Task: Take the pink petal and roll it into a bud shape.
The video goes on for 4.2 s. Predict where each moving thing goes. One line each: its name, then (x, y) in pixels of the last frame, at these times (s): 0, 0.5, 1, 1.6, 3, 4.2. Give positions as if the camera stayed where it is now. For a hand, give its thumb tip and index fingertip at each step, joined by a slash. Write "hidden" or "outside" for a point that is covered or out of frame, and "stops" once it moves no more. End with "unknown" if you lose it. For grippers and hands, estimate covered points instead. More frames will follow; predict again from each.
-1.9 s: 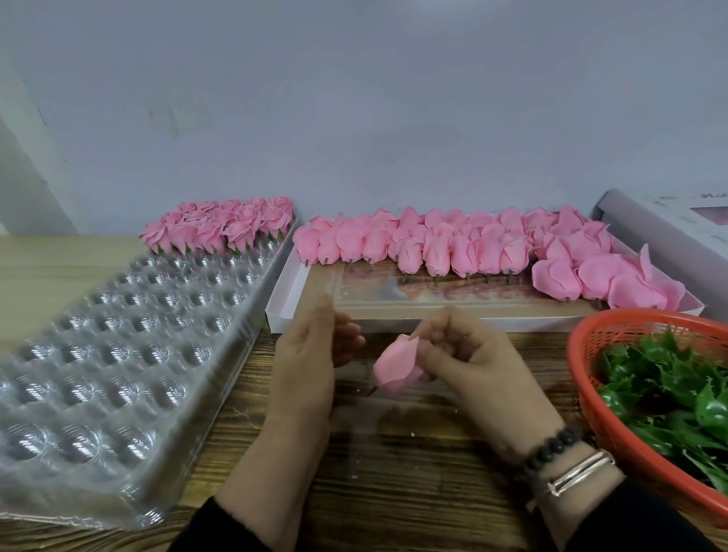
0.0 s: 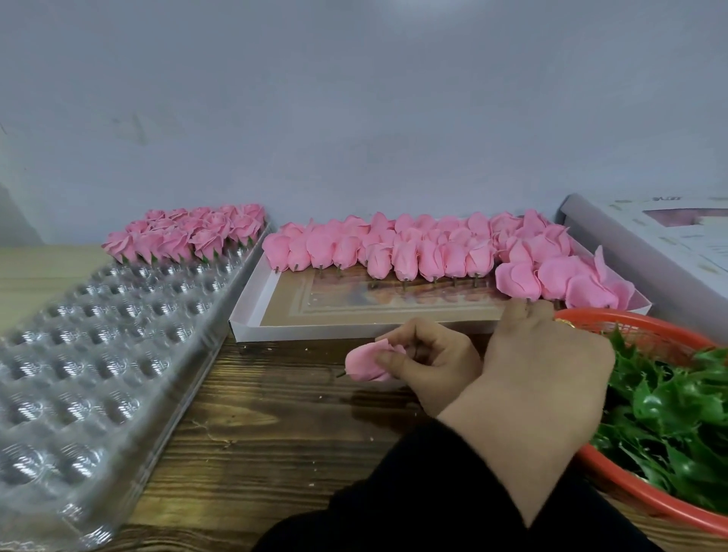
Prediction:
pink foam rose bud: (369, 362) (368, 364) (372, 354) (376, 342) (353, 344) (357, 367)
green plastic calyx: hidden hidden (420, 320) (318, 365) (321, 355) (340, 385)
right hand: (370, 360)/(376, 351) (372, 356)/(374, 348) (377, 362)/(370, 349) (382, 338)/(393, 333) (363, 344)/(361, 337) (352, 366)/(351, 362)

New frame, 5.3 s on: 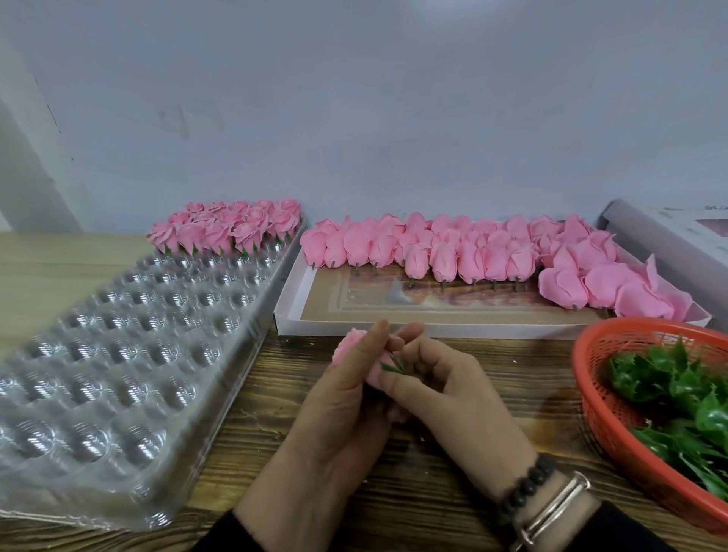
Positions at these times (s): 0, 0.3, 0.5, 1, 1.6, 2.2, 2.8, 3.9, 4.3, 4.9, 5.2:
pink foam rose bud: (359, 353) (355, 355) (359, 351) (356, 347) (401, 375) (408, 382) (421, 393) (415, 385) stops
left hand: (391, 327)/(406, 347) (381, 325)/(403, 344) (393, 332)/(414, 351) (404, 343)/(411, 347) (431, 388)/(405, 282) (434, 389)/(421, 365) (460, 406)/(464, 398) (454, 384)/(473, 378) (449, 386)/(461, 395) (422, 389)/(409, 339) (444, 392)/(452, 388)
right hand: (361, 376)/(374, 374) (360, 397)/(377, 359) (364, 387)/(376, 368) (378, 375)/(382, 356) (383, 394)/(371, 364) (394, 393)/(391, 384) (422, 328)/(385, 329) (387, 351)/(353, 353) (349, 424)/(360, 339) (374, 369)/(337, 371) (368, 410)/(355, 324)

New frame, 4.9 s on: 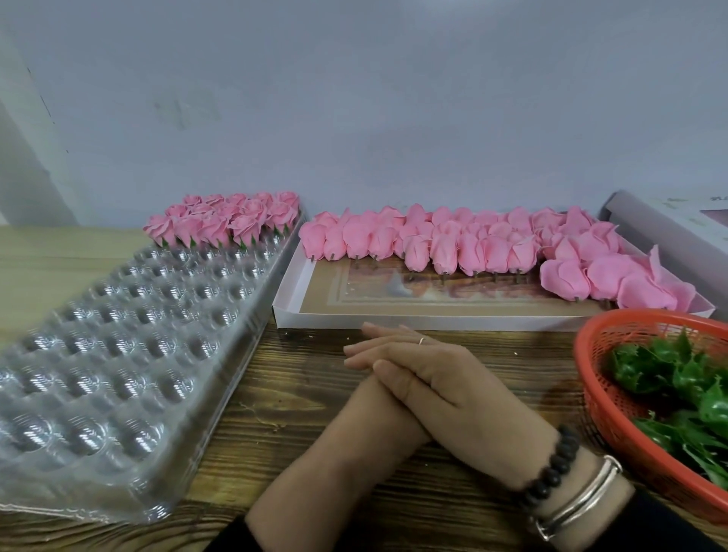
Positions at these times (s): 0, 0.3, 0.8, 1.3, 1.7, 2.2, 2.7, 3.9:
pink foam rose bud: (413, 373) (413, 372) (410, 366) (406, 360) (404, 360) (402, 360) hidden (348, 345)
left hand: (423, 381)/(409, 331) (445, 384)/(453, 380) (451, 406)/(459, 410) (444, 372)/(452, 382) (426, 361)/(423, 320) (441, 364)/(447, 364) (435, 376)/(443, 335) (384, 317)/(405, 306)
right hand: (374, 361)/(336, 363) (368, 402)/(354, 316) (375, 346)/(350, 360) (371, 396)/(373, 318) (379, 355)/(347, 357) (378, 400)/(369, 308) (369, 359)/(343, 360) (379, 382)/(377, 355)

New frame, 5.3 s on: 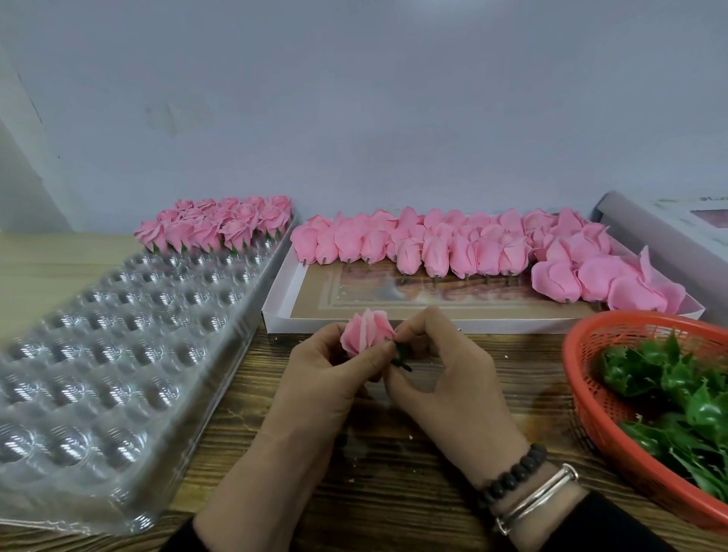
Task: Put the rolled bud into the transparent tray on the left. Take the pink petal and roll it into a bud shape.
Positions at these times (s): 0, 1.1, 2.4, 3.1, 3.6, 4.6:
pink foam rose bud: (367, 335) (256, 215) (269, 228) (263, 232) stops
pink foam rose bud: (402, 239) (402, 239) (402, 239) (410, 242) (400, 233) (444, 340)
left hand: (393, 350)/(393, 335) (268, 222)/(254, 220) (274, 238)/(256, 233) (416, 255)/(390, 244) (398, 241)/(379, 238) (452, 374)/(441, 352)
right hand: (378, 371)/(394, 350) (387, 359)/(385, 316) (381, 359)/(381, 339) (399, 358)/(389, 336) (395, 350)/(392, 336) (403, 343)/(390, 328)

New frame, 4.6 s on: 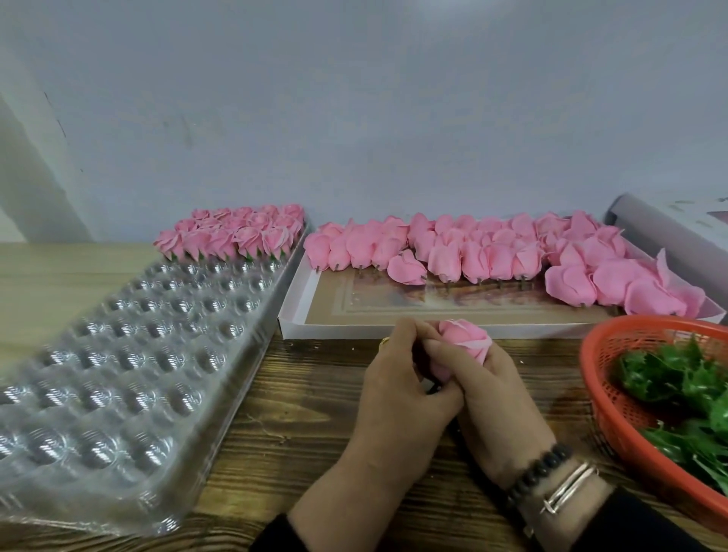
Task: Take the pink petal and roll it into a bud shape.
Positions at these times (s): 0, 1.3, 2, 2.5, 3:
pink foam rose bud: (460, 346) hidden (368, 339) (378, 355) (390, 356)
left hand: (468, 380)/(457, 357) (455, 404)/(474, 355) (437, 333)/(437, 322) (443, 330)/(443, 339) (427, 370)/(405, 305)
right hand: (418, 349)/(405, 334) (389, 354)/(355, 331) (384, 377)/(383, 346) (381, 380)/(381, 388) (388, 383)/(375, 322)

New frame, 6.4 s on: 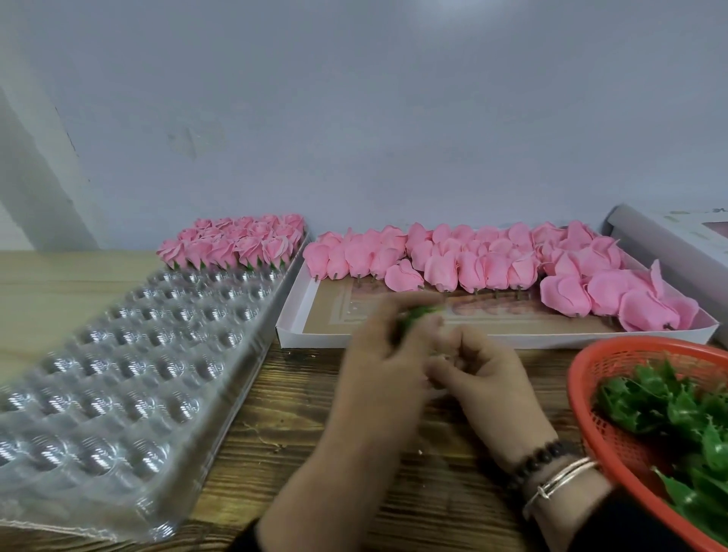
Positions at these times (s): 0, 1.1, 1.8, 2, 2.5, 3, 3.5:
pink foam rose bud: hidden (406, 350) (412, 356) (404, 357) (385, 390) (333, 349) (351, 358)
green plastic calyx: (414, 322) (384, 353) (397, 363) (388, 363) (377, 368) (366, 374) (385, 378)
left hand: (444, 323)/(452, 303) (375, 352)/(395, 335) (418, 390)/(432, 345) (409, 383)/(405, 349) (410, 396)/(426, 379) (380, 331)/(404, 335) (398, 336)/(413, 345)
right hand: (412, 362)/(418, 359) (407, 357)/(417, 359) (416, 357)/(418, 361) (404, 354)/(412, 362) (380, 388)/(379, 391) (399, 367)/(405, 341) (373, 398)/(379, 370)

